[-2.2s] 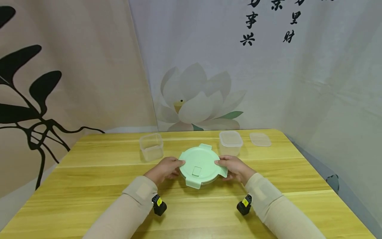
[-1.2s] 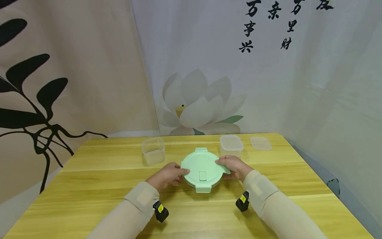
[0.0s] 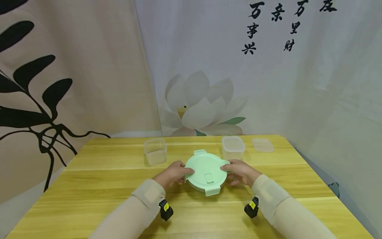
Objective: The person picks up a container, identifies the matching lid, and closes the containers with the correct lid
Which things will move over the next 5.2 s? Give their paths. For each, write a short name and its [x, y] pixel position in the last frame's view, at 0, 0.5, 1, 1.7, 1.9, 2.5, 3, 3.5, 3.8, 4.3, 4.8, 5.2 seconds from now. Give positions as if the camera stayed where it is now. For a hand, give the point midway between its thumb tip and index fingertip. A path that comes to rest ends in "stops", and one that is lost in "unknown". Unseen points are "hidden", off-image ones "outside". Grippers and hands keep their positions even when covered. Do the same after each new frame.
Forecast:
left hand: [187, 171] [187, 171] [187, 163] [186, 164] [185, 166] [186, 169] [186, 171] [186, 171] [187, 168] [185, 168] [182, 165] [182, 166]

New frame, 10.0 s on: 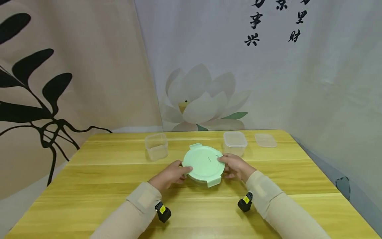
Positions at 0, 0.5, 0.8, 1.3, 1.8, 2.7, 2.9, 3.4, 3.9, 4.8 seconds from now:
left hand: [185, 166] [185, 158] [186, 156] [185, 158] [185, 162] [185, 159] [186, 159] [185, 160] [184, 162] [184, 164]
right hand: [215, 158] [217, 162] [217, 164] [216, 161] [215, 159] [219, 166] [217, 167] [216, 166] [216, 162] [216, 156]

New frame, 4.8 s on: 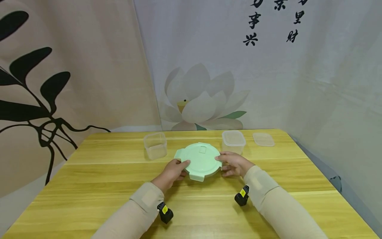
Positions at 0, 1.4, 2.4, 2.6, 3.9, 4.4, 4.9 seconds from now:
right hand: [214, 155] [213, 155] [213, 155] [213, 156] [214, 158] [214, 164] [212, 163]

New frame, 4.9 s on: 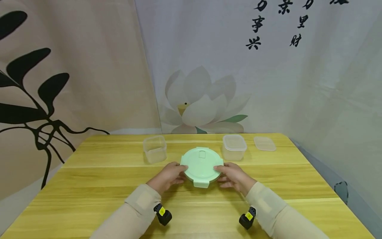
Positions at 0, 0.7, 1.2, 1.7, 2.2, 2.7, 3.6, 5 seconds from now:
round glass container with mint green lid: [202, 166] [202, 161] [200, 153] [198, 149] [197, 147] [196, 145] stops
left hand: [182, 168] [183, 163] [181, 156] [180, 152] [178, 151] [178, 148] stops
right hand: [213, 167] [213, 162] [210, 154] [207, 149] [205, 147] [204, 145] [202, 144] [206, 142]

